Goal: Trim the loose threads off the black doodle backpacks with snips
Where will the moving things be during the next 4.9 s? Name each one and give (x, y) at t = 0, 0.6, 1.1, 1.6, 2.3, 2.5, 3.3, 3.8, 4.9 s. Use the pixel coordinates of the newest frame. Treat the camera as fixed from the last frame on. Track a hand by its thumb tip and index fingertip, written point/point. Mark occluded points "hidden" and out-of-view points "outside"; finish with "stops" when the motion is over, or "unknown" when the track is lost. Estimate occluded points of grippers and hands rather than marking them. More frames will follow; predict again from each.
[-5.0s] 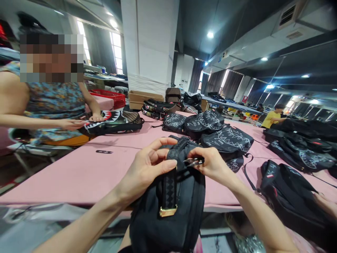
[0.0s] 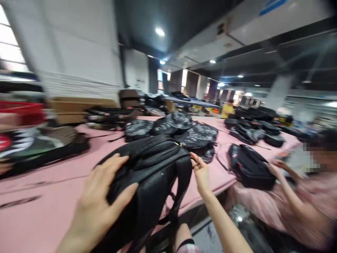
metal thread snips: (193, 159) (129, 215) (145, 211) (154, 221) (148, 195) (157, 191) (176, 163) (168, 143) (139, 141)
black doodle backpack: (145, 186) (110, 225) (93, 246) (96, 246) (108, 232) (108, 230) (132, 200) (123, 208) (124, 220)
left hand: (122, 187)/(116, 165) (118, 231)/(109, 216) (14, 230)/(40, 196) (54, 195)/(102, 183) (113, 197)/(104, 200) (104, 193)/(88, 208) (149, 183)/(147, 168) (141, 187)/(141, 167) (145, 222)/(133, 211)
right hand: (190, 160)/(189, 155) (132, 198)/(124, 192) (130, 198)/(136, 201) (140, 206)/(141, 210) (139, 183)/(145, 191) (144, 184)/(147, 194) (174, 156)/(175, 162) (155, 149)/(153, 147) (132, 148)/(135, 153)

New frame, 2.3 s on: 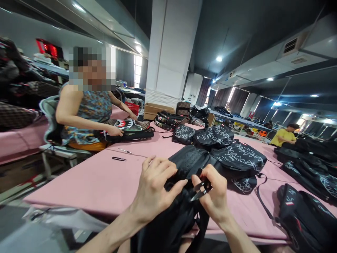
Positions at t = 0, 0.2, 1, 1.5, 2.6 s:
metal thread snips: (202, 190) (207, 191) (221, 175) (219, 154) (196, 145)
black doodle backpack: (176, 200) (176, 198) (187, 188) (182, 190) (180, 200)
left hand: (182, 178)/(177, 177) (178, 172)/(169, 177) (201, 181)/(201, 168) (194, 181)/(196, 165) (194, 211)/(185, 197)
right hand: (197, 177)/(200, 186) (199, 179)/(200, 189) (221, 168)/(220, 174) (209, 155)/(206, 153) (191, 148)/(192, 152)

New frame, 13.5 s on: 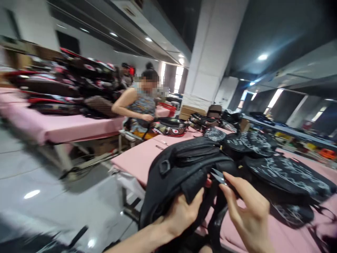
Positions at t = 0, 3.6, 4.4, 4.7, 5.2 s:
metal thread snips: (222, 179) hidden hidden (218, 219) (230, 218)
black doodle backpack: (182, 190) hidden (188, 226) (190, 227) (193, 216)

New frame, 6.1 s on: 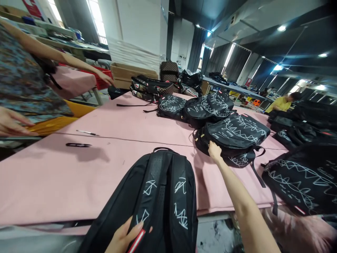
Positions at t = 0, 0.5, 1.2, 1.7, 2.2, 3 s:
metal thread snips: (187, 183) (150, 158) (89, 229) (80, 237) outside hidden
black doodle backpack: (153, 207) (143, 221) outside stops
black doodle backpack: (234, 134) (171, 142) outside outside hidden hidden
left hand: (145, 220)/(148, 220) (142, 222)/(147, 215) outside (24, 227)/(42, 204) outside unknown
right hand: (210, 145)/(210, 142) (150, 152)/(140, 149) (74, 229)/(60, 240) (66, 235)/(51, 247) (56, 237)/outside unknown

